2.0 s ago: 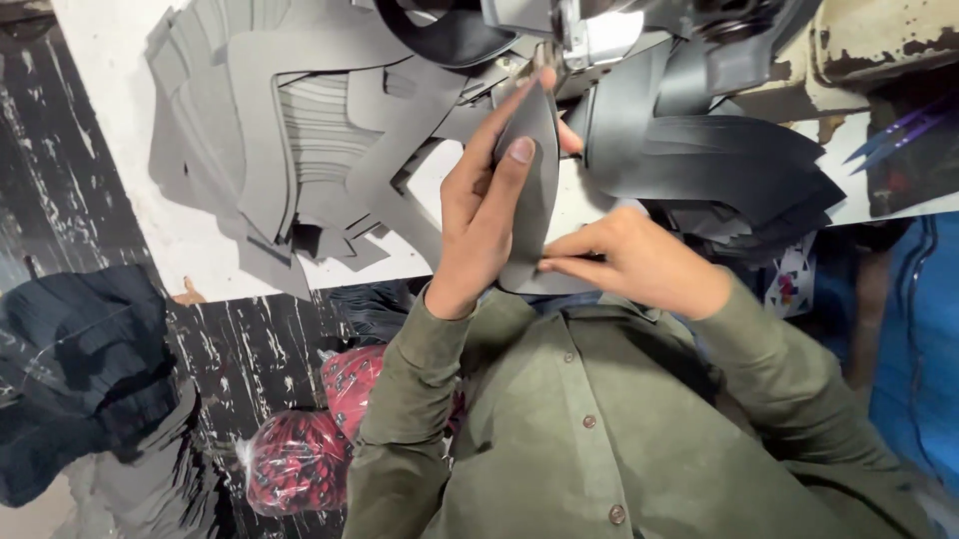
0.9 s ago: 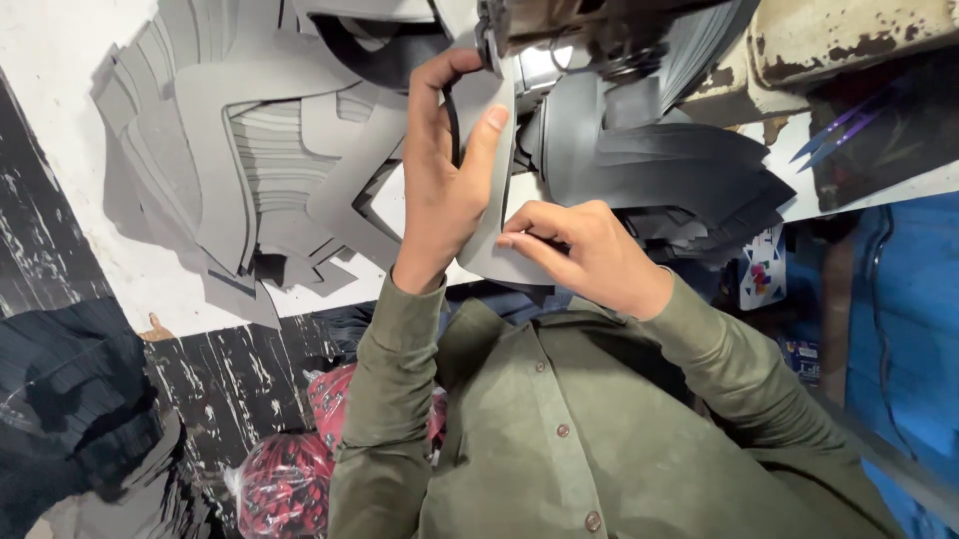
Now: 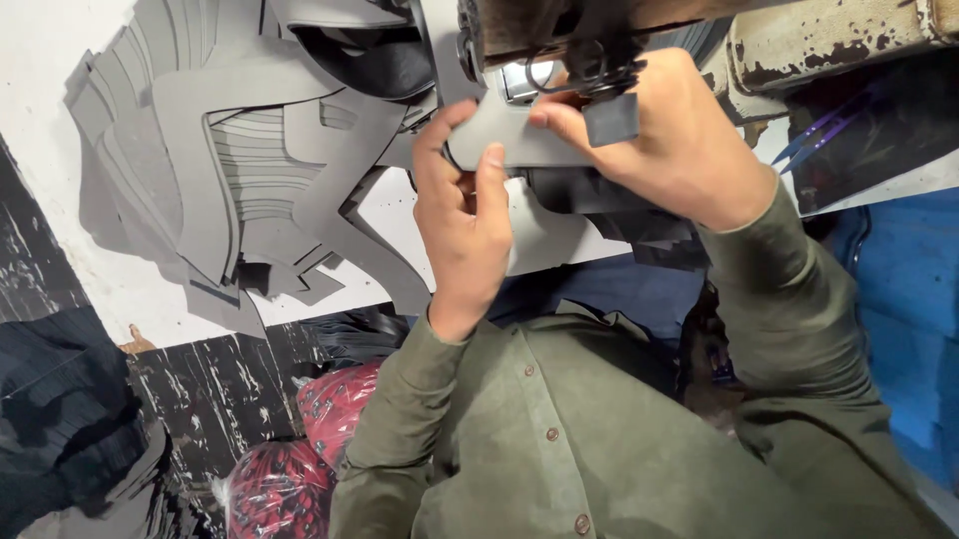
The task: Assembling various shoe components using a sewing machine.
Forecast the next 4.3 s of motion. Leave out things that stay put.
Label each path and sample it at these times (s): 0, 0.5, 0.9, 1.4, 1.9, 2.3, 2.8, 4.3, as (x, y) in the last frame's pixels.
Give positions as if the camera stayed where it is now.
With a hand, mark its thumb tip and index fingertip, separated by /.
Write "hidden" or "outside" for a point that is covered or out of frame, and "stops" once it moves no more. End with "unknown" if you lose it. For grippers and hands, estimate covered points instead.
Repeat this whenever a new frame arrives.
gray L-shaped shoe lining piece: (482, 135) (483, 95) (478, 89) (465, 99) (440, 63) (451, 35) hidden hidden
gray L-shaped shoe lining piece: (180, 96) (180, 96) (180, 96) (180, 96) (180, 96) (180, 96) (279, 253) (457, 285)
black curved leather shoe piece: hidden hidden hidden hidden hidden (586, 151) (531, 183) (432, 131)
left hand: (494, 153)/(464, 109) (452, 68)/(443, 24) (467, 108)/(450, 60) (465, 145)/(449, 96) (461, 68)/(449, 43) (454, 95)/(423, 38) (305, 243)/(306, 235) (472, 110)/(463, 77)
right hand: (539, 123)/(556, 98) (521, 146)/(527, 137) (509, 162)/(506, 164) (506, 141)/(498, 145) (517, 119)/(506, 114) (613, 164)/(641, 146) (557, 201)/(549, 197) (484, 280)/(483, 275)

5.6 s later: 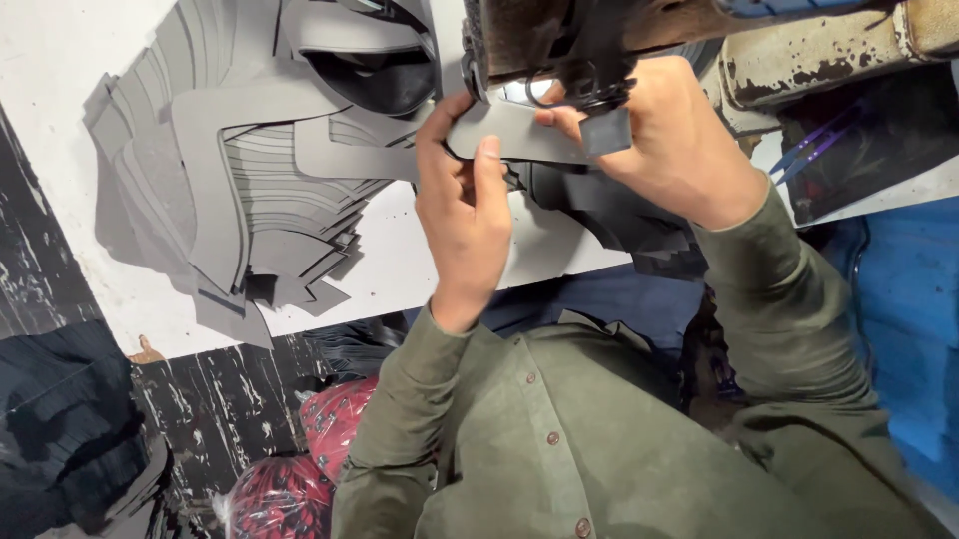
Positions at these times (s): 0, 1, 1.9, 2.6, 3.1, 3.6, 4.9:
gray L-shaped shoe lining piece: (482, 130) (478, 107) (416, 7) (403, 54) (411, 64) (419, 73) hidden
gray L-shaped shoe lining piece: (198, 112) (198, 112) (198, 112) (198, 112) (213, 170) (225, 188) (251, 257)
black curved leather shoe piece: (447, 151) (448, 127) hidden hidden hidden hidden hidden
black curved leather shoe piece: hidden hidden hidden (567, 161) (567, 165) (602, 172) (523, 196)
left hand: (491, 144)/(459, 98) (467, 135)/(453, 75) (464, 91)/(459, 57) (448, 75)/(417, 17) (288, 201)/(266, 188) (457, 70)/(449, 38) (229, 231)/(216, 229)
right hand: (564, 118)/(551, 100) (513, 145)/(506, 148) (509, 128)/(494, 128) (581, 181)/(607, 154) (614, 164)/(623, 155) (627, 192)/(631, 184) (547, 212)/(547, 206)

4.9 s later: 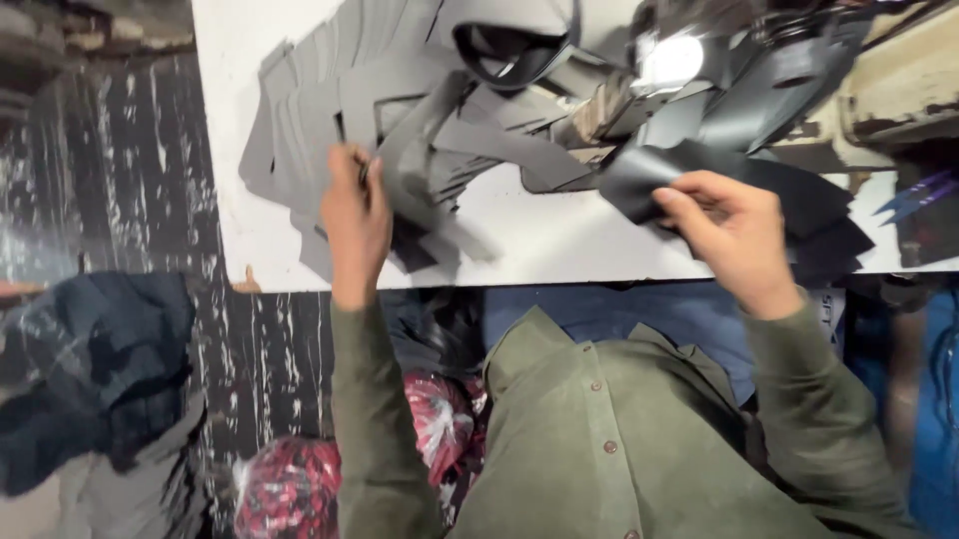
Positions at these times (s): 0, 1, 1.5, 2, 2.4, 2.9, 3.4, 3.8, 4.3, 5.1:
gray L-shaped shoe lining piece: (402, 177) (526, 237) (585, 282) (564, 239) (564, 231) (599, 207) (623, 140) (641, 87) (655, 63) (633, 81)
black curved leather shoe piece: (644, 180) (569, 201) (556, 300) (558, 154) (565, 133) (573, 121) (578, 191) (584, 135) hidden hidden
left hand: (375, 163)/(364, 160) (488, 229)/(496, 222) (564, 158)/(599, 143) (612, 138)/(607, 98) (613, 118)/(608, 78) (618, 110)/(605, 65) (620, 164)/(602, 113) (619, 125)/(602, 84) (610, 63)/(614, 25) (590, 133)/(597, 87)
right hand: (665, 198)/(664, 195) (567, 243)/(564, 239) (616, 288)/(596, 282) (566, 256)/(555, 252) (568, 254)/(569, 255) (608, 223)/(606, 223) (647, 152)/(646, 148) (683, 109)/(693, 98) (645, 137)/(643, 134) (639, 124)/(629, 129)

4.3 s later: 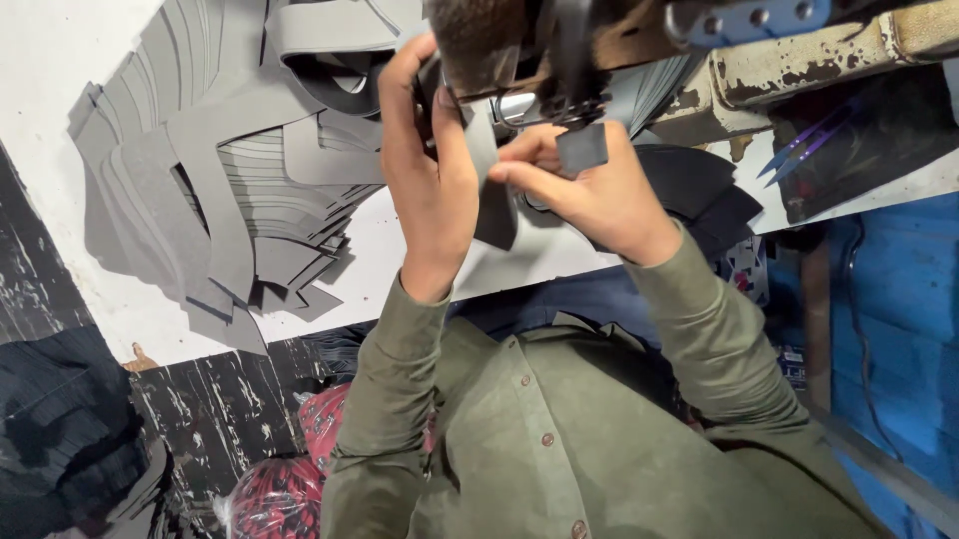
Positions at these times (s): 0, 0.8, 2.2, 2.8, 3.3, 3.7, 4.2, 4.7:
gray L-shaped shoe lining piece: (469, 120) (455, 141) hidden hidden hidden hidden hidden hidden
gray L-shaped shoe lining piece: (193, 130) (193, 130) (206, 132) (133, 159) (433, 260) (471, 326) (449, 311) (441, 287)
black curved leather shoe piece: hidden hidden (561, 169) (493, 219) (456, 216) (444, 340) (437, 197) (416, 141)
left hand: (442, 96)/(433, 52) (441, 178)/(437, 123) (212, 151)/(192, 97) (101, 158)/(77, 138) (419, 271)/(416, 241) (432, 213)/(451, 177) (477, 183)/(469, 150) (459, 126)/(443, 104)
right hand: (504, 166)/(504, 159) (494, 153)/(487, 157) (581, 155)/(598, 152) (525, 235)/(513, 223) (454, 251)/(449, 241) (499, 318)/(493, 311) (471, 301)/(466, 296) (470, 278)/(469, 276)

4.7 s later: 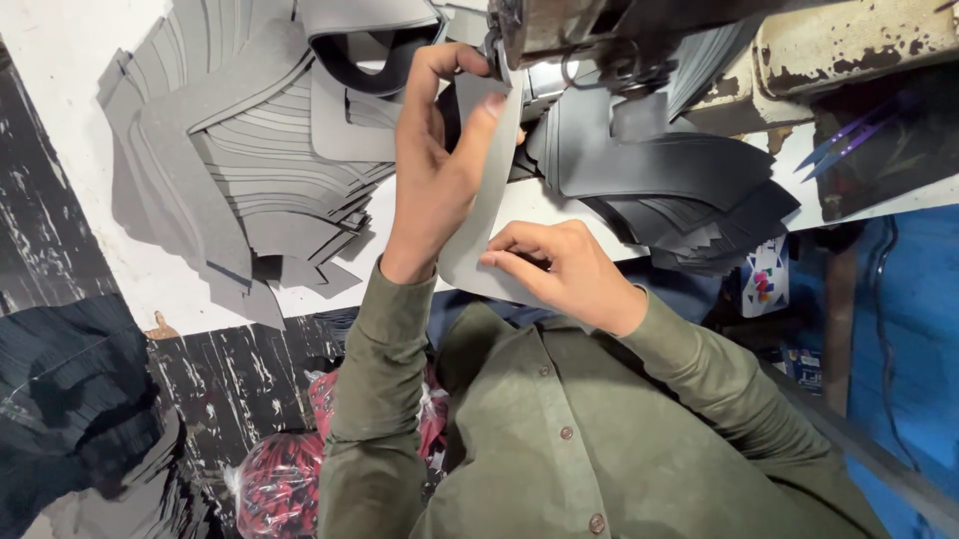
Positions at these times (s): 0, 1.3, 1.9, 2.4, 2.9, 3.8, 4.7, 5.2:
gray L-shaped shoe lining piece: (463, 269) (496, 134) (510, 98) (495, 102) (493, 104) (492, 111) hidden hidden
black curved leather shoe piece: (448, 117) (465, 159) hidden hidden hidden hidden hidden hidden
stack of gray shoe lining pieces: (237, 168) (237, 168) (237, 168) (237, 168) (237, 168) (237, 168) (237, 168) (218, 184)
looped gray and black stitched shoe pieces: (370, 48) (370, 48) (370, 48) (370, 48) (370, 48) (370, 48) (370, 48) (359, 66)
left hand: (494, 103)/(480, 79) (508, 146)/(481, 107) (481, 80)/(475, 34) (482, 135)/(474, 84) (485, 135)/(468, 76) (489, 139)/(475, 86) (303, 89)/(280, 71) (131, 183)/(88, 159)
right hand: (494, 261)/(493, 259) (556, 127)/(565, 107) (536, 153)/(533, 147) (523, 137)/(521, 140) (527, 137)/(514, 141) (526, 129)/(518, 126) (439, 211)/(436, 190) (370, 160)/(338, 129)

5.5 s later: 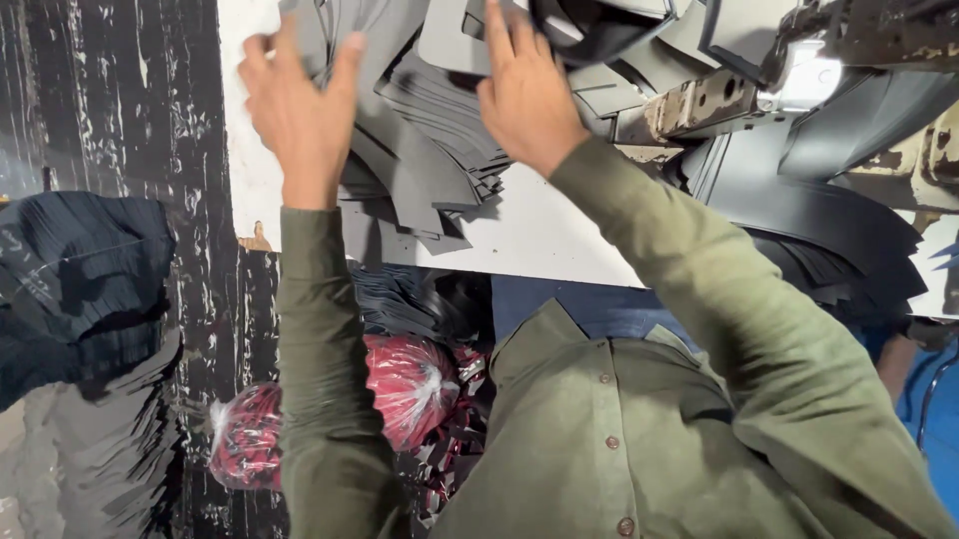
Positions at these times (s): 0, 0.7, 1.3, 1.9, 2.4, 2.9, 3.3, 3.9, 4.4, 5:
gray L-shaped shoe lining piece: hidden (422, 191) (503, 185) (503, 185) (503, 185) (503, 185) (525, 226) (635, 259) (804, 295) (751, 258)
black curved leather shoe piece: (749, 187) (749, 187) (749, 187) (749, 187) (749, 187) (753, 171) (821, 174) (648, 225) (667, 300) (683, 142)
stack of gray shoe lining pieces: (397, 105) (406, 171) (429, 167) (440, 162) (441, 163) (451, 182) stops
looped gray and black stitched shoe pieces: (599, 27) (634, 58) (634, 58) outside outside (559, 37) stops
left hand: (359, 47)/(288, 21) (385, 177)/(327, 148) (416, 147)/(301, 114) (408, 158)/(361, 124) (408, 156)/(362, 124) (444, 163)/(397, 145) (512, 211)/(484, 163) (577, 249)/(583, 250) (795, 150)/(823, 127) (815, 129)/(826, 85)
right hand: (492, 82)/(484, 3) (443, 203)/(445, 137) (782, 108)/(798, 92) outside (871, 20)/(873, 23) (778, 195)/(821, 177) (884, 185)/(892, 187) (720, 252)/(711, 241) (762, 294)/(745, 282) (700, 265)/(688, 259)

